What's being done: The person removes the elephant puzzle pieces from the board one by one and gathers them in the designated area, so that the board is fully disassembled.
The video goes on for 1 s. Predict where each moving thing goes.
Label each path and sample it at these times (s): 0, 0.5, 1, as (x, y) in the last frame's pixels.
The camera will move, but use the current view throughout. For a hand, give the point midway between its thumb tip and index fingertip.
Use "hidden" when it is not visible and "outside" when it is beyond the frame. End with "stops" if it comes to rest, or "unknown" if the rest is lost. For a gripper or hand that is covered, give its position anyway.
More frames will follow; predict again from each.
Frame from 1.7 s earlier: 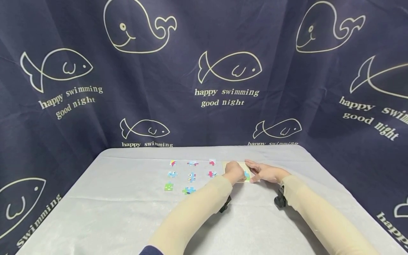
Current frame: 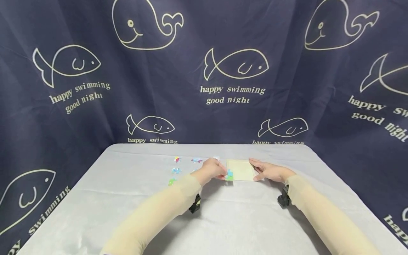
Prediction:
blue and green puzzle piece: (229, 176) (222, 183) (218, 187)
left hand: (230, 175) (223, 181) (219, 185)

